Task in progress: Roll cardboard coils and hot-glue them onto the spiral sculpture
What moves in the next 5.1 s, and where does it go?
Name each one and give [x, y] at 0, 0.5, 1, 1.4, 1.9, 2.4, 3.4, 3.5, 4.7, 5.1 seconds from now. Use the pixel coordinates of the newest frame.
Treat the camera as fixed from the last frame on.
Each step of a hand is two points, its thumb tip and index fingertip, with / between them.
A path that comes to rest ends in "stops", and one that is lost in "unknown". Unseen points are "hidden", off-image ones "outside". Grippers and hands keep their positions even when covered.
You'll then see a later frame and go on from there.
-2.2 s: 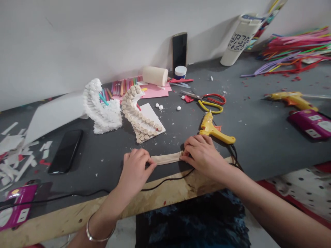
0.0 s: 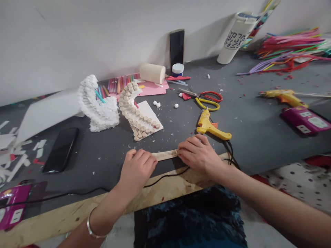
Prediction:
left hand: [155, 159]/[154, 163] [155, 158]/[153, 162] [153, 155]/[151, 160] [154, 157]/[152, 161] [154, 158]/[152, 162] [154, 157]/[153, 160] [157, 155]/[155, 159] [156, 154]/[155, 158] [158, 153]/[157, 157] [157, 152]/[156, 155]

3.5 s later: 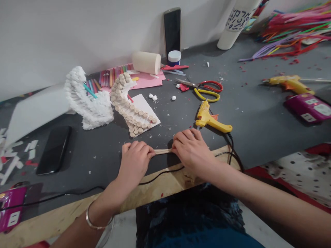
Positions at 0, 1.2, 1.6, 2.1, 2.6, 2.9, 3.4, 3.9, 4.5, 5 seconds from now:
beige paper strip: [162, 151] [164, 151] [164, 150] [163, 151] [165, 149] [166, 141] [162, 133] [153, 131] [151, 137] [154, 134]
left hand: [154, 151]/[152, 155] [155, 150]/[155, 154] [154, 149]/[153, 152] [157, 153]/[156, 154] [156, 148]/[156, 152] [156, 143]/[156, 145] [154, 138]/[157, 145] [149, 136]/[153, 141] [146, 138]/[150, 149] [149, 137]/[155, 139]
right hand: [174, 147]/[176, 149] [174, 146]/[175, 149] [175, 145]/[176, 146] [174, 147]/[175, 150] [175, 145]/[175, 147] [179, 135]/[178, 139] [180, 117]/[176, 123] [148, 136]/[144, 133] [164, 116]/[158, 121] [150, 135]/[145, 138]

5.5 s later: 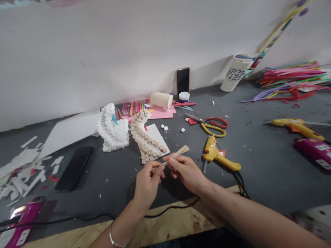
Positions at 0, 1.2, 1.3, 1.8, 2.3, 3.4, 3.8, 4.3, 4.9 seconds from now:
left hand: [162, 166]/[163, 170] [157, 160]/[162, 162] [160, 161]/[167, 166] [164, 164]/[167, 170] [166, 167]/[165, 168] [164, 167]/[163, 169] [159, 162]/[161, 166] [161, 167]/[162, 163] [160, 162]/[159, 164]
right hand: [168, 159]/[164, 165] [174, 152]/[171, 152] [174, 154]/[170, 153] [169, 157]/[169, 161] [170, 158]/[168, 159] [170, 160]/[169, 157] [172, 155]/[172, 157] [171, 159]/[172, 159] [173, 154]/[175, 157]

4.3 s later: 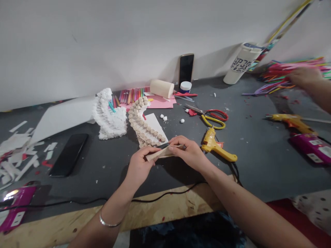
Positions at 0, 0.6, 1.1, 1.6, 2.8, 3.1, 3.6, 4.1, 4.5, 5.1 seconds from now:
beige paper strip: [164, 153] [166, 151] [166, 150] [167, 150] [161, 145] [162, 146] [166, 166] [167, 173] stops
left hand: [159, 155]/[160, 152] [157, 150]/[157, 152] [144, 143]/[147, 143] [156, 157]/[160, 151] [151, 146]/[145, 145] [151, 146]/[148, 142] [150, 167]/[153, 168] [153, 177]/[153, 179] [153, 174]/[150, 179] [153, 173]/[148, 179]
right hand: [170, 147]/[170, 148] [171, 142]/[173, 146] [173, 140]/[176, 145] [176, 137]/[175, 141] [172, 145]/[177, 141] [172, 145]/[171, 141] [180, 163]/[181, 168] [184, 172]/[184, 174] [185, 170]/[186, 172] [186, 169]/[188, 171]

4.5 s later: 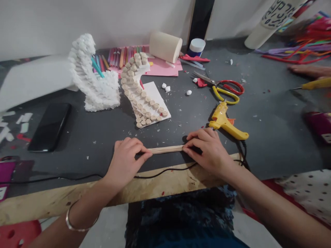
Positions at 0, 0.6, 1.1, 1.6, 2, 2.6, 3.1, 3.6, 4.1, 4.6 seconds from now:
beige paper strip: [167, 149] [167, 150] [167, 150] [168, 150] [168, 148] [169, 149] [170, 149] [169, 147] [172, 149] [179, 164]
left hand: [150, 152]/[147, 156] [150, 150]/[145, 156] [152, 154]/[156, 156] [155, 152]/[153, 158] [155, 149]/[150, 155] [157, 152]/[162, 155] [165, 149]/[159, 152] [161, 146]/[159, 149] [163, 149]/[162, 155] [183, 168]/[180, 158]
right hand: [186, 147]/[187, 150] [186, 147]/[188, 149] [186, 150]/[185, 152] [184, 146]/[185, 150] [184, 145]/[186, 148] [183, 148]/[179, 149] [179, 145]/[180, 148] [180, 142]/[182, 144] [182, 146]/[182, 150] [192, 162]/[194, 171]

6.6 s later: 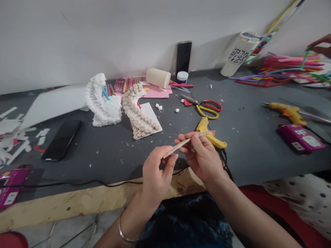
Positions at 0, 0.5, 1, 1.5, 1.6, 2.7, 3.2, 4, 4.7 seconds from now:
beige paper strip: [185, 141] [189, 145] [189, 147] [192, 149] [192, 149] [167, 157] [168, 150] [173, 150] [168, 163]
left hand: [173, 156]/[173, 150] [170, 154]/[169, 154] [167, 157]/[169, 155] [170, 158]/[168, 160] [171, 157]/[168, 161] [156, 163]/[160, 163] [152, 156]/[156, 154] [154, 156]/[154, 158] [161, 160]/[161, 165]
right hand: [193, 133]/[187, 137] [198, 138]/[191, 142] [199, 138]/[192, 142] [200, 140]/[193, 145] [200, 141]/[193, 145] [164, 162]/[162, 161] [159, 157]/[160, 159] [170, 143]/[166, 144] [166, 165]/[166, 162]

